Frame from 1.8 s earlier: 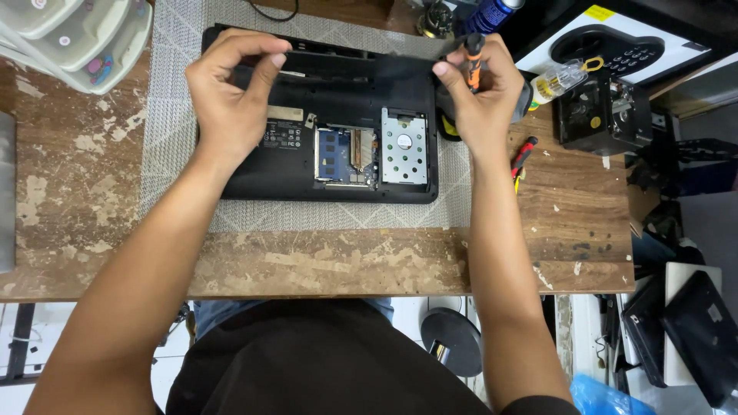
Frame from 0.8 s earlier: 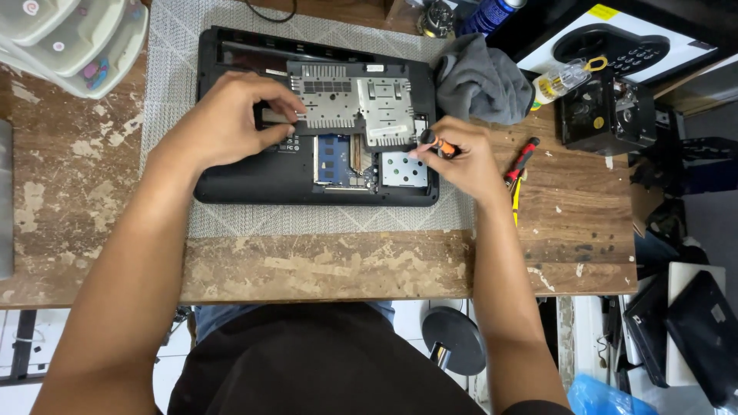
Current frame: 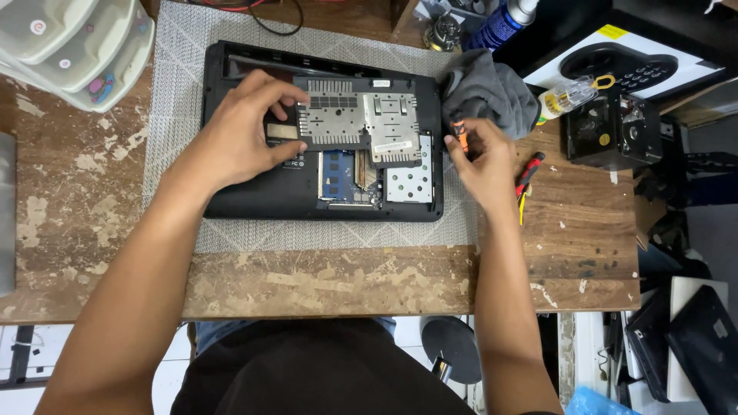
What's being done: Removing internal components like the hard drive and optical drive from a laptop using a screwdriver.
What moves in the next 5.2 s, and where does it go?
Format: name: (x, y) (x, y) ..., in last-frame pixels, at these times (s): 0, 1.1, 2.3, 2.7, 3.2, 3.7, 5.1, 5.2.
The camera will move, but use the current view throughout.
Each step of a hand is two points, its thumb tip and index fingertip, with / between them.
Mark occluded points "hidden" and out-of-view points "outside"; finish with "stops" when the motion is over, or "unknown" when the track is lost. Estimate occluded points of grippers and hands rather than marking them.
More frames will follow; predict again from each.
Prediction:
orange and black precision screwdriver: (462, 138) (449, 165) (418, 186) (415, 186) (409, 190) (476, 140) (456, 173) (456, 173)
small yellow-handled brush: (522, 205) (522, 205) (522, 205) (522, 205) (522, 205) (522, 205) (522, 205) (555, 251)
left hand: (302, 152)/(308, 103) (279, 122)/(294, 101) (317, 154)/(305, 62) (317, 151)/(304, 64) (317, 152)/(306, 65) (323, 153)/(319, 74) (321, 152)/(319, 66) (321, 155)/(320, 67)
right hand: (450, 139)/(453, 132) (431, 159)/(420, 157) (416, 179)/(394, 170) (415, 181)/(390, 161) (412, 184)/(383, 165) (470, 143)/(468, 141) (514, 214)/(524, 212) (515, 222)/(522, 219)

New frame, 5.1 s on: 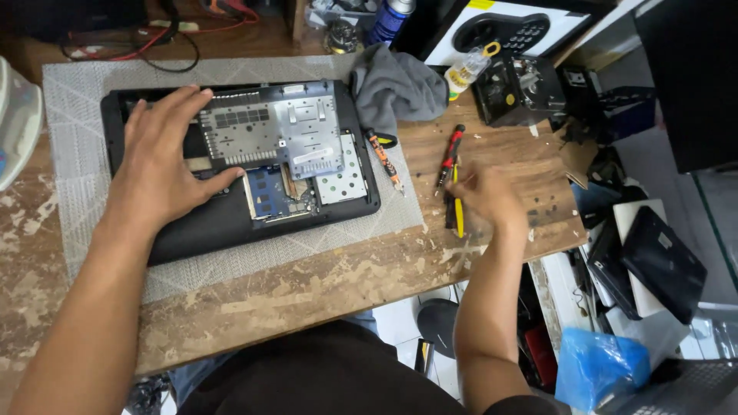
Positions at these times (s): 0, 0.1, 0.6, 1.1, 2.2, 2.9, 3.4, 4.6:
black laptop access cover with metal lining: (272, 129) (273, 130) (271, 139) (264, 149) (265, 143) stops
small yellow-handled brush: (458, 207) (459, 207) (445, 157) (219, 138) (188, 100) (241, 107) (202, 106) (272, 90)
right hand: (448, 186)/(457, 182) (452, 194)/(458, 189) (457, 162)/(450, 148) (271, 131)/(269, 125) (260, 102)/(275, 109) (296, 109)/(311, 115) (256, 112)/(270, 116) (319, 96)/(331, 99)

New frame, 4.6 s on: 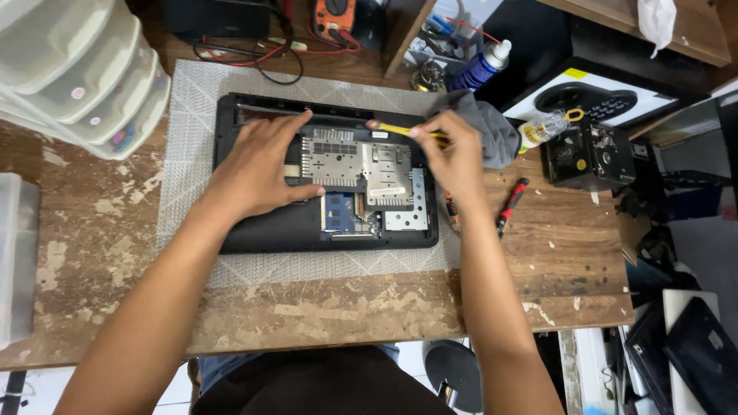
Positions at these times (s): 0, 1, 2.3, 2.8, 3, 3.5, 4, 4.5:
small yellow-handled brush: (406, 131) (444, 135) (428, 141) (416, 140) (416, 140) (433, 139) (462, 136) (447, 149)
left hand: (317, 195)/(308, 115) (316, 193)/(313, 113) (315, 191)/(322, 120) (314, 190)/(321, 118) (316, 190)/(323, 119) stops
right hand: (410, 131)/(421, 135) (449, 134)/(455, 138) (426, 139)/(439, 145) (416, 140)/(429, 151) (415, 140)/(426, 151) (436, 134)/(446, 149) (472, 126)/(480, 151) (447, 138)/(469, 162)

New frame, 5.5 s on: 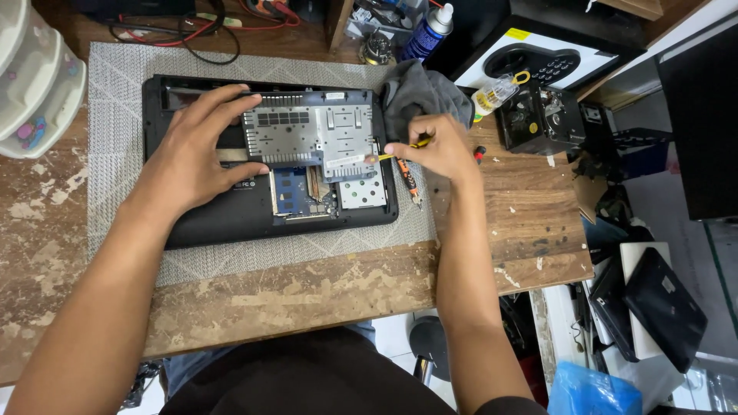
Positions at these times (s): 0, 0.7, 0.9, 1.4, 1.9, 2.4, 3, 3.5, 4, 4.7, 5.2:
small yellow-handled brush: (398, 151) (407, 155) (408, 155) (388, 137) (397, 128) (405, 118) (398, 123) (408, 109) (397, 117) (404, 114) (385, 123)
left hand: (262, 173)/(258, 99) (263, 170)/(260, 100) (265, 169)/(259, 98) (268, 174)/(264, 92) (311, 171)/(324, 84) (306, 169)/(318, 96) (305, 168)/(318, 96) (303, 168)/(317, 98) (301, 170)/(317, 98) (301, 172)/(315, 97) (302, 174)/(312, 103)
right hand: (385, 149)/(419, 154) (394, 157)/(421, 159) (396, 156)/(428, 156) (365, 146)/(366, 136) (377, 146)/(374, 125) (404, 114)/(416, 129) (394, 116)/(406, 132) (410, 103)/(419, 123) (397, 108)/(406, 127) (405, 105)/(410, 122) (379, 119)/(397, 126)

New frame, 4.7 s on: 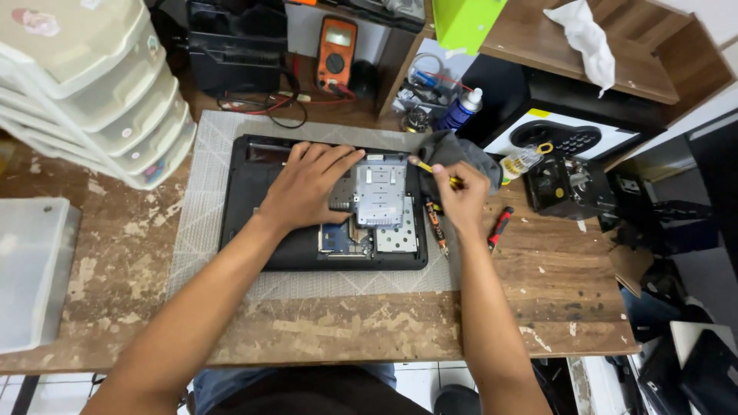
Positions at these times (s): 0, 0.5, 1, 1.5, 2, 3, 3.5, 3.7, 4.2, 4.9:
black laptop access cover with metal lining: (356, 188) (354, 189) (355, 197) (354, 198) (354, 201) (353, 181) (351, 178) (351, 174) (353, 174) (356, 176)
small yellow-handled brush: (435, 172) (418, 178) (421, 167) (416, 169) (434, 179) (423, 178) (409, 174) (406, 175) (407, 179) (391, 192)
left hand: (344, 214)/(362, 154) (343, 216)/(358, 159) (342, 222)/(358, 165) (340, 224)/(356, 166) (341, 228)/(357, 169) (343, 208)/(355, 148) (342, 206)/(354, 147) (344, 201)/(354, 145) (350, 201)/(358, 146) (357, 204)/(354, 152)
right hand: (436, 165)/(440, 178) (413, 175)/(428, 181) (418, 167)/(433, 173) (412, 169)/(432, 174) (433, 169)/(448, 184) (418, 172)/(437, 184) (404, 170)/(425, 180) (401, 173)/(418, 181) (403, 176)/(419, 187) (389, 192)/(394, 195)

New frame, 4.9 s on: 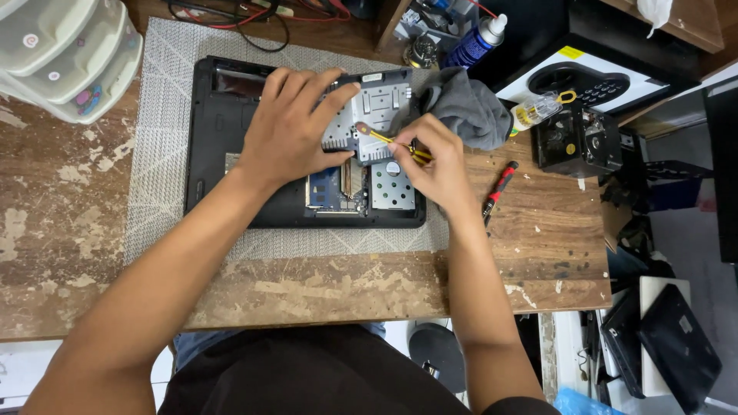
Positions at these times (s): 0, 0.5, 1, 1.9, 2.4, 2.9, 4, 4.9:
black laptop access cover with metal lining: (353, 120) (349, 105) (346, 83) (340, 74) (339, 70) (334, 63) (344, 88) (352, 93)
small yellow-handled brush: (393, 143) (402, 144) (402, 136) (425, 113) (418, 118) (401, 128) (437, 129) (428, 119)
left hand: (352, 155)/(352, 90) (354, 142)/(335, 75) (353, 124)/(317, 59) (348, 122)/(308, 60) (351, 110)/(301, 56) (346, 106)/(290, 62) (349, 126)/(315, 80) (355, 129)/(320, 92)
right hand: (391, 143)/(396, 146) (399, 147)/(406, 147) (398, 135)/(402, 139) (427, 114)/(431, 124) (420, 116)/(427, 128) (400, 126)/(407, 133) (438, 125)/(447, 136) (427, 114)/(434, 127)

